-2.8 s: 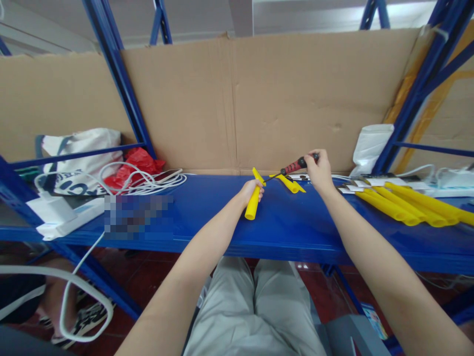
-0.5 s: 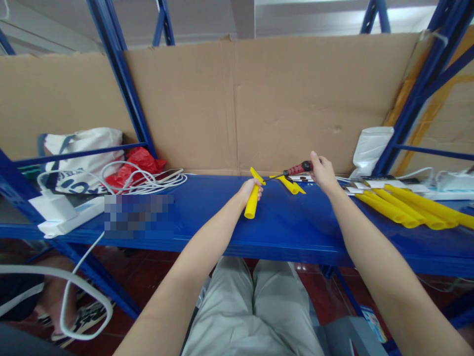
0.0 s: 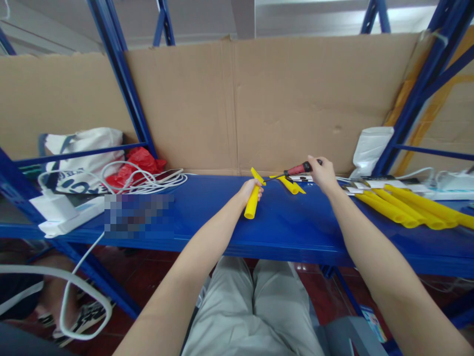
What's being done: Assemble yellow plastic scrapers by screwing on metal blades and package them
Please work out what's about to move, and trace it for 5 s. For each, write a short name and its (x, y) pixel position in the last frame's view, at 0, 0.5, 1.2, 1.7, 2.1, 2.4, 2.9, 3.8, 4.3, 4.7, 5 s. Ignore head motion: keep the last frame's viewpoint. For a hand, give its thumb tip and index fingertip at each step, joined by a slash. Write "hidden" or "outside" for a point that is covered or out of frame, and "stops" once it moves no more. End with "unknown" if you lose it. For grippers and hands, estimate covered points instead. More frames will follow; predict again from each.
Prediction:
red and black screwdriver: (298, 169) (296, 169) (297, 170) (297, 169) (298, 168) (299, 168) (295, 170) (288, 180) (275, 195) stops
left hand: (262, 185)/(262, 183) (262, 184)/(262, 182) (262, 185)/(263, 183) (263, 184)/(263, 182) (263, 185)/(263, 183) (262, 185)/(264, 183) (261, 184)/(260, 182) (263, 183)/(264, 181) (269, 186)/(268, 185) (273, 187)/(272, 187) (272, 188)/(273, 187)

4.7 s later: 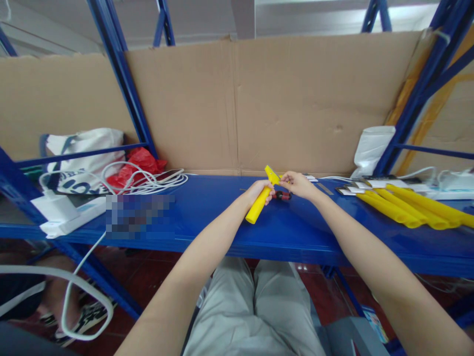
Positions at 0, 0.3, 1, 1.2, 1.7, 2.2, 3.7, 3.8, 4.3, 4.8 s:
yellow plastic scraper: (261, 199) (261, 199) (259, 197) (259, 197) (260, 198) (260, 197) (250, 190) (245, 185) (226, 183) (230, 184)
left hand: (274, 187)/(273, 187) (273, 188)/(274, 187) (267, 185)/(266, 184) (267, 185)/(267, 183) (269, 186)/(269, 183) (270, 185)/(270, 183) (255, 176)/(260, 172) (245, 171)/(249, 166) (218, 176)/(217, 173) (225, 177)/(216, 177)
right hand: (279, 183)/(282, 183) (280, 184)/(281, 184) (308, 175)/(305, 176) (324, 182)/(321, 183) (318, 185)/(314, 186) (315, 178)/(312, 179) (280, 181)/(279, 182) (275, 182)/(275, 182) (244, 213)/(240, 211) (234, 218)/(232, 219)

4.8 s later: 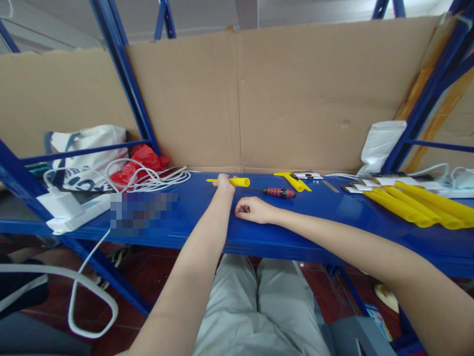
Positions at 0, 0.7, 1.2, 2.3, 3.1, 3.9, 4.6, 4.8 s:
yellow plastic scraper: (233, 182) (235, 183) (242, 186) (249, 189) (252, 193) stops
red and black screwdriver: (276, 192) (276, 192) (276, 192) (276, 192) (279, 187) (294, 163) stops
left hand: (228, 175)/(219, 174) (233, 176)/(220, 174) (243, 176)/(230, 168) (256, 180)/(245, 169) (260, 189)/(257, 174) (263, 188)/(258, 175) stops
right hand: (237, 216)/(236, 216) (289, 170)/(290, 173) (314, 182)/(315, 182) (302, 169)/(300, 170) (289, 191)/(294, 190) (305, 149)/(310, 159) stops

